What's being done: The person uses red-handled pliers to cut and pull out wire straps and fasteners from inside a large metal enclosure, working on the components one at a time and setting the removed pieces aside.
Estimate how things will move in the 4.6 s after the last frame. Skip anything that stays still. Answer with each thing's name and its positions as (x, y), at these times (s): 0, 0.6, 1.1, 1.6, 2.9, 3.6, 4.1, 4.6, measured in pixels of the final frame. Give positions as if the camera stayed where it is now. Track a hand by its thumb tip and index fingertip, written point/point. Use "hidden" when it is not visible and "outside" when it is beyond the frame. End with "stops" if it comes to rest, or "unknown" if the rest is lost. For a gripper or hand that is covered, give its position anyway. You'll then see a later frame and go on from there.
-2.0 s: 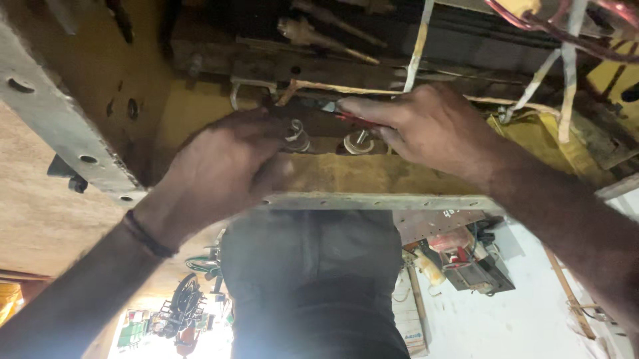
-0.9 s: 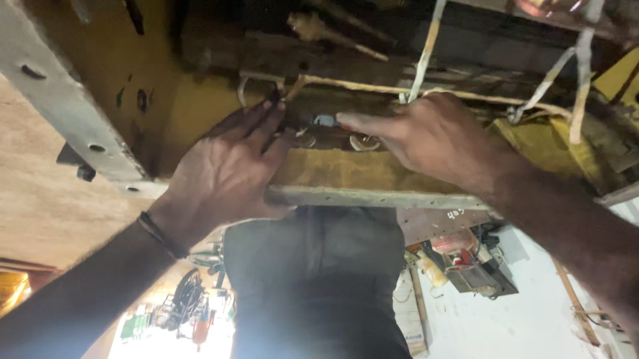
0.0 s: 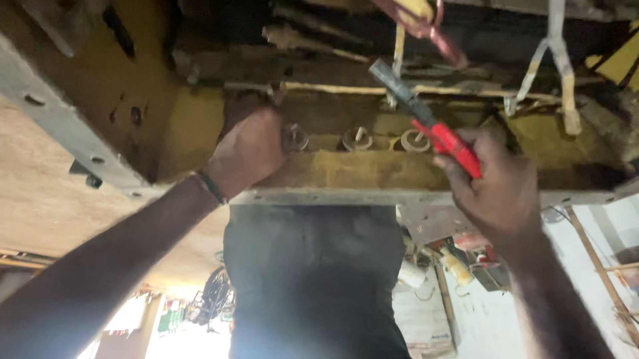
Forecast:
red-handled pliers: (427, 122) (427, 125) (410, 136) (411, 131) (414, 118) (415, 123) (369, 137) (330, 106)
bent wire lead with looped end: hidden hidden hidden hidden hidden (261, 87) (227, 53) (229, 54)
left hand: (283, 134)/(274, 129) (283, 134)/(280, 138) (273, 140)/(282, 134) (265, 134)/(268, 131) (279, 126)/(272, 122) (263, 91)/(256, 90) (212, 77)/(203, 70) (219, 63)/(217, 60)
right hand: (438, 163)/(452, 144) (450, 153)/(460, 147) (447, 159)/(447, 147) (444, 155)/(445, 139) (442, 150)/(441, 142) (438, 154)/(441, 153) (404, 181)/(387, 160) (355, 155)/(338, 134)

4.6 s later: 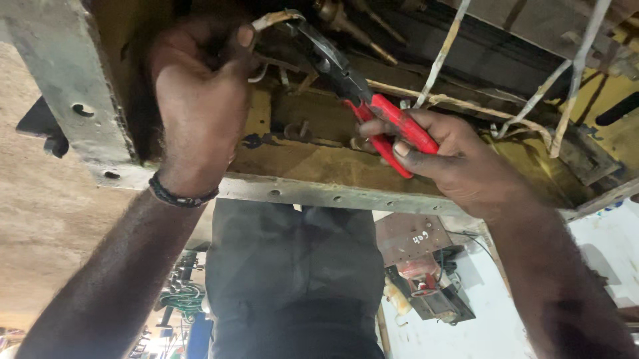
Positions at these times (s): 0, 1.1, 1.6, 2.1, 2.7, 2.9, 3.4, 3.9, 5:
red-handled pliers: (364, 100) (353, 103) (369, 109) (406, 146) (367, 131) (360, 128) (348, 130) (347, 126) (347, 124)
bent wire lead with looped end: (262, 24) (288, 41) (280, 39) (304, 112) hidden hidden hidden (246, 86) (247, 89)
left hand: (250, 31)/(244, 29) (277, 56)/(264, 50) (268, 54)/(261, 43) (259, 122)/(255, 129) (281, 132)/(282, 131) (283, 123)/(288, 121) (271, 115)/(270, 122) (302, 216)/(286, 134) (288, 198)/(282, 142)
right hand: (387, 153)/(365, 131) (360, 159)/(365, 162) (392, 161)/(380, 148) (431, 187)/(424, 165) (434, 175)/(410, 144) (394, 170)/(376, 122) (394, 166)/(378, 129) (407, 152)/(380, 126) (395, 142)/(357, 117)

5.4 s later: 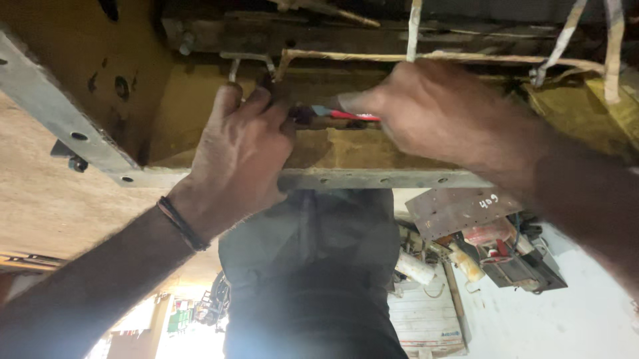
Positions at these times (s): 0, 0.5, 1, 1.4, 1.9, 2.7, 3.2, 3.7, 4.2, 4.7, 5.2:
red-handled pliers: (333, 114) (330, 113) (328, 111) (331, 94) (374, 115) (366, 116) (354, 110) (360, 113) (361, 118) (345, 108) (327, 124)
bent wire lead with looped end: (234, 75) (234, 84) (235, 88) (236, 87) (233, 74) (226, 73) (235, 90) (233, 87) (230, 80) (234, 86) (235, 86)
left hand: (282, 186)/(272, 134) (288, 181)/(275, 132) (297, 178)/(276, 128) (294, 186)/(277, 127) (283, 197)/(283, 113) (294, 185)/(293, 94) (258, 138)/(261, 118) (248, 139)/(260, 117) (243, 155)/(271, 119) (245, 140)/(273, 116) (248, 149)/(266, 120)
right hand: (383, 106)/(342, 97) (384, 109)/(333, 97) (369, 125)/(327, 103) (377, 116)/(333, 91) (434, 137)/(408, 110) (399, 133)/(383, 102) (386, 130)/(376, 97) (401, 124)/(387, 100) (404, 131)/(377, 103) (373, 143)/(338, 93) (370, 149)/(338, 109)

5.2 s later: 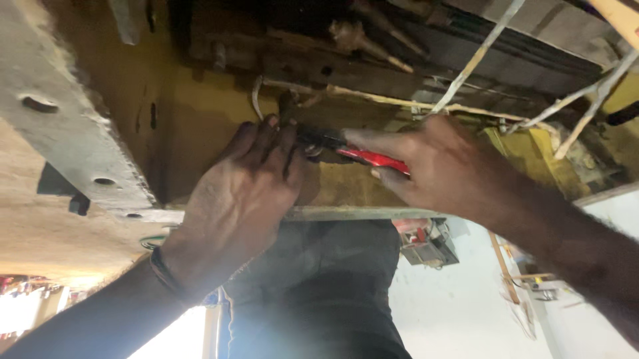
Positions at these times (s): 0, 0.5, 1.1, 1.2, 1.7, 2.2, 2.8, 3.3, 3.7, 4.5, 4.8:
red-handled pliers: (341, 151) (352, 139) (342, 151) (346, 143) (348, 142) (407, 146) (380, 141) (378, 142) (376, 135) (383, 150) (472, 185)
bent wire lead with looped end: (257, 106) (256, 106) (257, 106) (257, 104) (258, 105) (257, 103) (256, 96) (268, 123) stops
left hand: (265, 174)/(285, 143) (266, 178)/(286, 141) (263, 174)/(285, 151) (261, 172)/(284, 148) (258, 180)/(281, 153) (280, 179)/(307, 160) (268, 150)/(291, 127) (153, 150)/(38, 87) (184, 144)/outside (159, 103)/outside (206, 125)/(82, 58)
right hand: (382, 181)/(355, 138) (383, 164)/(346, 119) (386, 166)/(347, 128) (373, 162)/(333, 120) (390, 168)/(354, 129) (449, 182)/(441, 151) (444, 167)/(403, 141) (422, 166)/(409, 144) (400, 156)/(413, 133) (407, 179)/(410, 151) (476, 217)/(486, 194)

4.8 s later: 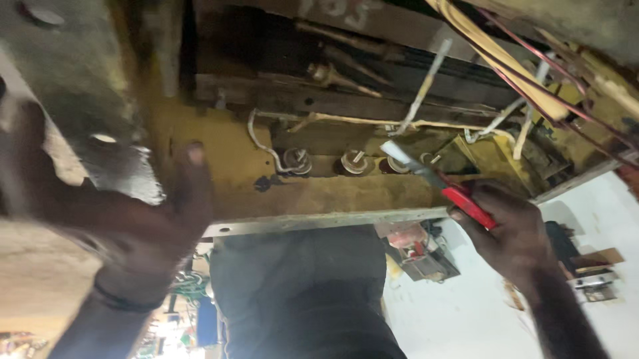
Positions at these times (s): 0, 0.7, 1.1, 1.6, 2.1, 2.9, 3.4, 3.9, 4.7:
red-handled pliers: (444, 187) (459, 218) (482, 206) (487, 178) (483, 177) (468, 176) (467, 161) (475, 167) (480, 163)
flat silver wire strap with hooked end: (424, 88) (416, 91) (465, 122) (468, 125) (463, 128) (453, 144) (447, 126) (453, 132) (452, 130)
left hand: (216, 151)/(131, 108) (415, 79)/(410, 83) (456, 126)/(438, 142) (455, 133)/(450, 144) (458, 137)/(454, 148) (446, 154)/(435, 166) (444, 137)/(443, 136) (452, 142)/(471, 117) (443, 141)/(448, 125)
right hand: (451, 215)/(456, 194) (447, 245)/(439, 235) (472, 231)/(469, 229) (471, 201)/(483, 191) (468, 197)/(484, 168) (483, 220)/(462, 209) (482, 194)/(450, 177) (500, 209)/(463, 191) (498, 188)/(475, 187)

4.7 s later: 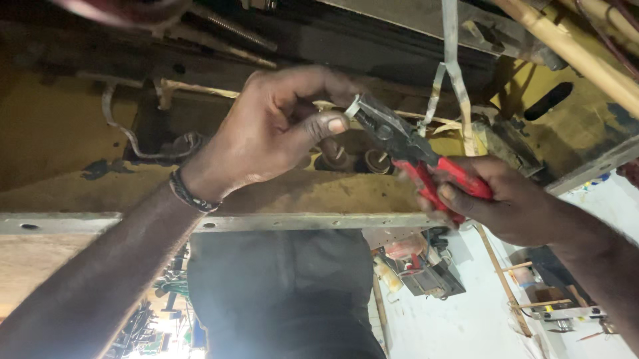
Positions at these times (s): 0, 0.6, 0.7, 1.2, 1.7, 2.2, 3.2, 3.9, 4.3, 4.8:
red-handled pliers: (421, 160) (415, 165) (412, 162) (446, 151) (414, 162) (410, 161) (383, 168) (377, 164) (377, 157) (361, 161)
flat silver wire strap with hooked end: (352, 108) (349, 109) (346, 105) (329, 87) (334, 91) (340, 91) (332, 96) (320, 98) (320, 95) (318, 109)
left hand: (341, 123)/(351, 102) (345, 120)/(337, 118) (342, 115)/(335, 116) (323, 92)/(336, 76) (330, 98)/(344, 83) (332, 104)/(347, 84) (325, 104)/(324, 100) (310, 109)/(310, 86) (308, 105)/(301, 97) (314, 113)/(323, 99)
right hand: (440, 193)/(417, 190) (453, 194)/(400, 197) (450, 191)/(399, 203) (454, 202)/(441, 155) (429, 207)/(412, 178) (418, 201)/(420, 196) (411, 205)/(403, 221) (403, 215)/(382, 194) (393, 201)/(376, 177) (385, 206)/(388, 178)

